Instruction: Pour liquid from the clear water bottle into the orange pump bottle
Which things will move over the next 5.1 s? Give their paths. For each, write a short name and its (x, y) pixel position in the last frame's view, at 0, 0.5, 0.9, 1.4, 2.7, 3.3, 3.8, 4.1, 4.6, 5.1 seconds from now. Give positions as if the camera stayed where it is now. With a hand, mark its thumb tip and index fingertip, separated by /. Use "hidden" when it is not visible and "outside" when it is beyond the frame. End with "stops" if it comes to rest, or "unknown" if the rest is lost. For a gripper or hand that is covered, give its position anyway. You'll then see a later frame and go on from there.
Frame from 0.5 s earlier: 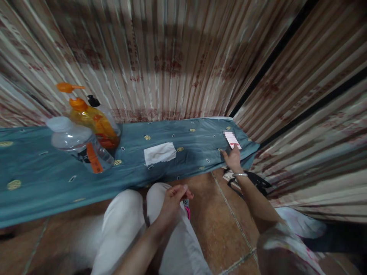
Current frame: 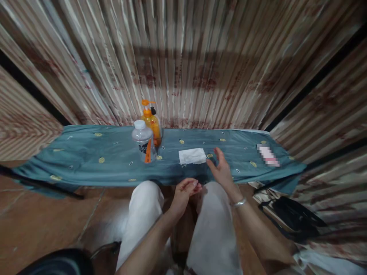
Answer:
left hand: (197, 180)/(195, 182) (183, 164)/(180, 162) (155, 144)/(140, 132) (155, 147)/(134, 137) (151, 143)/(135, 131) stops
right hand: (207, 159)/(215, 147) (177, 155)/(178, 146) (175, 156)/(174, 151) (172, 159)/(172, 152) (132, 127)/(139, 124) (130, 126)/(140, 120) (132, 128)/(138, 121) (132, 126)/(140, 121) (129, 127)/(139, 126) (133, 127)/(143, 125)

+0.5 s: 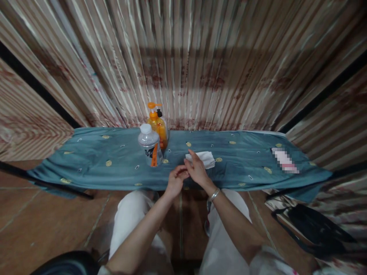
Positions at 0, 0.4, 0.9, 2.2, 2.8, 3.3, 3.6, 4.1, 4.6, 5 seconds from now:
left hand: (191, 170)/(188, 167) (161, 149)/(146, 136) (162, 150)/(141, 140) (157, 146)/(141, 134) (160, 145)/(141, 134) (158, 146)/(141, 135) (157, 147)/(140, 135) (159, 147)/(141, 135) stops
right hand: (185, 159)/(186, 149) (182, 160)/(181, 154) (179, 163)/(179, 156) (138, 130)/(145, 128) (137, 130)/(146, 123) (138, 132)/(144, 124) (138, 130)/(146, 124) (135, 131)/(146, 129) (139, 131)/(149, 128) (138, 130)/(147, 123)

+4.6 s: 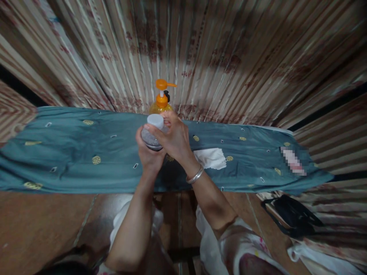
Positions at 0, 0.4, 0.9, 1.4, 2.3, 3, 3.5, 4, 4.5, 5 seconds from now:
white bottle cap: (155, 120) (153, 121) (148, 122) (149, 122) (148, 121) (149, 121) (149, 119) (150, 121) stops
right hand: (143, 124)/(155, 119) (142, 123)/(153, 111) (139, 127)/(153, 118) (143, 126)/(160, 122) (146, 124)/(157, 119) (144, 124)/(151, 113) (143, 122)/(150, 115) unknown

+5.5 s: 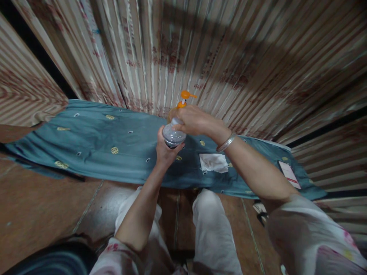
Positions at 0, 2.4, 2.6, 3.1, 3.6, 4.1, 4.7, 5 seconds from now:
white bottle cap: (175, 121) (149, 159) stops
orange bottle: (173, 115) (173, 115) (173, 115) (173, 115) (190, 120) (211, 134) (216, 136) (216, 134)
orange pump head with tube: (184, 100) (184, 100) (184, 100) (184, 100) (195, 100) (217, 109) (219, 119) (217, 118)
left hand: (184, 144)/(164, 125) (182, 145)/(162, 126) (185, 146)/(157, 126) (194, 165)/(190, 146) (199, 159)/(189, 138) (204, 151)/(183, 131) (205, 150)/(193, 135) (206, 150)/(193, 136)
right hand: (175, 125)/(171, 121) (153, 175)/(144, 169) (182, 161)/(179, 154) (180, 111)/(185, 101) (184, 109)/(187, 107) (205, 118)/(206, 118) (207, 125)/(209, 125) (207, 123)/(207, 126)

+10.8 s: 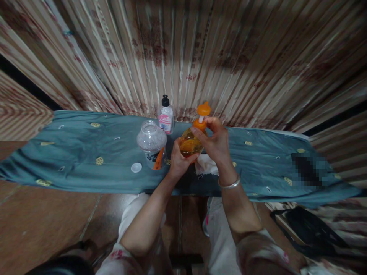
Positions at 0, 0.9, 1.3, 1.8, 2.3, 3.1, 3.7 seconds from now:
orange pump head with tube: (202, 118) (273, 94) (350, 68) outside (238, 149) (243, 152) (249, 155)

